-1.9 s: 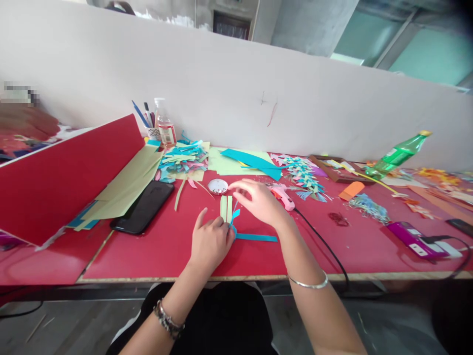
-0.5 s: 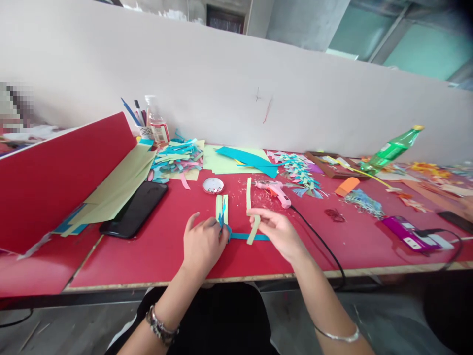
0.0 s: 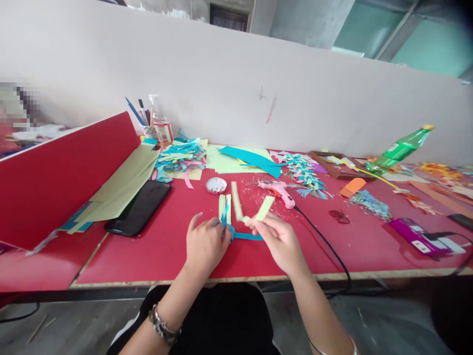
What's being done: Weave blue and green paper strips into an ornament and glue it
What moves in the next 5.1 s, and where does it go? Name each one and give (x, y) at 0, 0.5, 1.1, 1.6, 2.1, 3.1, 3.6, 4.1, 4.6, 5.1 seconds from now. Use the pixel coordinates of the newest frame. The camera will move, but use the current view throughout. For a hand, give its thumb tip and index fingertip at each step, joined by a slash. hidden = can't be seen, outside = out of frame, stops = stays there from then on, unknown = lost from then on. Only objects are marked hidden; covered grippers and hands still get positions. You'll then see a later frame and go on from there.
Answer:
light green paper strip: (246, 218) (244, 242) (247, 251) (242, 259) (242, 259) (240, 259) (236, 259) stops
left hand: (226, 225)/(222, 237) (227, 225)/(223, 236) (226, 225)/(223, 237) (226, 231)/(227, 232) (226, 236)/(227, 231) (226, 238)/(230, 228) (225, 238)/(231, 230) (235, 241)/(232, 231) (227, 233)/(228, 234) (224, 234)/(230, 228)
right hand: (257, 223)/(245, 224) (242, 240)/(232, 228) (250, 249)/(240, 246) (245, 250)/(235, 249) (248, 249)/(243, 239) (240, 244)/(238, 248) (252, 242)/(245, 237) (251, 229)/(242, 230) (249, 226)/(240, 218) (253, 225)/(247, 224)

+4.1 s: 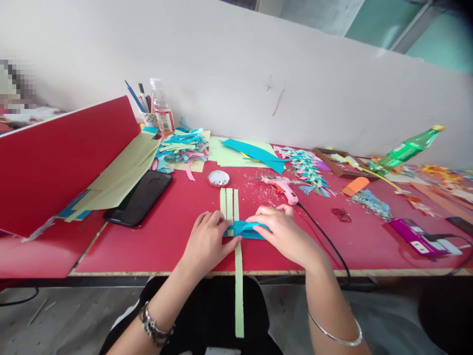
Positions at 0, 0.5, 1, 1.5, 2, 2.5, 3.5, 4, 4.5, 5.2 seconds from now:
left hand: (237, 235)/(234, 225) (229, 227)/(230, 228) (225, 228)/(232, 222) (227, 228)/(231, 223) (227, 228)/(231, 223) (226, 220)/(230, 225) (226, 222)/(224, 228) (228, 221)/(227, 225) (228, 220)/(224, 230) (231, 223)/(224, 226)
right hand: (254, 223)/(245, 225) (252, 220)/(243, 212) (256, 219)/(249, 218) (251, 220)/(246, 221) (252, 217)/(245, 221) (245, 222)/(247, 221) (230, 218)/(225, 217) (230, 216)/(222, 197) (236, 212)/(228, 201) (232, 206)/(218, 200)

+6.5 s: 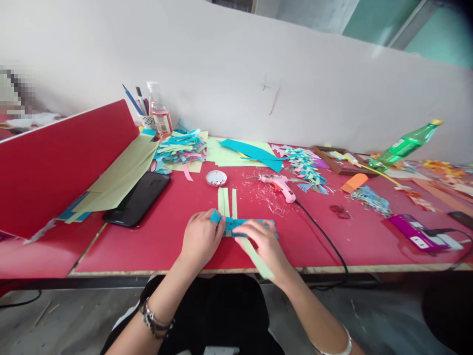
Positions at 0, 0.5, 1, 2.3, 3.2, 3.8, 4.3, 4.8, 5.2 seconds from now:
light green paper strip: (244, 243) (234, 216) (234, 213) (231, 209) stops
left hand: (223, 218)/(220, 225) (223, 217)/(220, 224) (223, 217)/(220, 224) (228, 233)/(230, 224) (227, 231)/(231, 226) stops
right hand: (238, 238)/(234, 234) (239, 227)/(242, 214) (238, 227)/(236, 224) (240, 233)/(235, 228) (240, 234)/(232, 231) (278, 207)/(285, 197) (244, 235)/(240, 227) (242, 233)/(239, 228) (240, 232)/(239, 228)

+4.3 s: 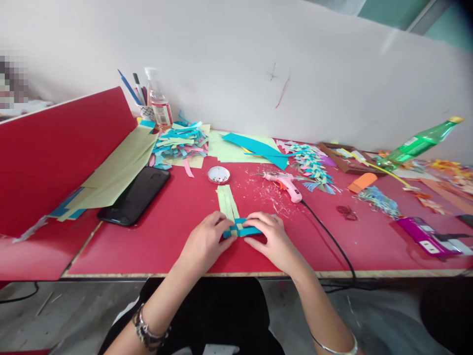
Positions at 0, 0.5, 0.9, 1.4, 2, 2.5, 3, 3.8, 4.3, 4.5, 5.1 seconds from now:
left hand: (233, 234)/(235, 228) (231, 235)/(234, 227) (232, 235)/(233, 230) (230, 234)/(234, 229) (230, 233)/(236, 230) (229, 233)/(236, 231) (229, 233)/(236, 231) (228, 234)/(234, 222) (225, 232)/(231, 217) (224, 230)/(230, 218) (227, 232)/(233, 223)
right hand: (248, 236)/(244, 227) (246, 234)/(242, 228) (244, 233)/(242, 229) (242, 233)/(240, 229) (239, 233)/(238, 226) (237, 204)/(229, 200) (229, 200)/(229, 185) (237, 223)/(230, 207) (244, 234)/(238, 210) (244, 236)/(238, 220) (243, 234)/(237, 225)

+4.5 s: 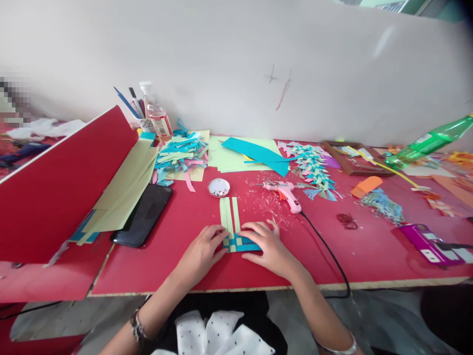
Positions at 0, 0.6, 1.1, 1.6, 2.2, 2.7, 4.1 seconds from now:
right hand: (244, 252)/(238, 236) (242, 250)/(237, 241) (240, 250)/(235, 240) (244, 249)/(237, 241) (242, 249)/(237, 243) (240, 249)/(237, 242) (257, 242)/(263, 250)

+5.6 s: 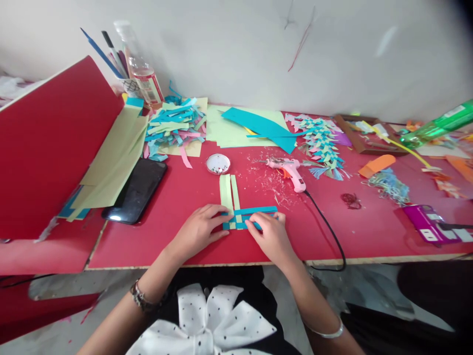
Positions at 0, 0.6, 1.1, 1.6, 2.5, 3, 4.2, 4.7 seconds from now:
right hand: (249, 220)/(251, 228) (249, 220)/(253, 225) (251, 222)/(250, 213) (252, 220)/(245, 216) (249, 214)/(246, 216) (253, 213)/(246, 208) (246, 208)/(248, 213) (248, 209)/(250, 213)

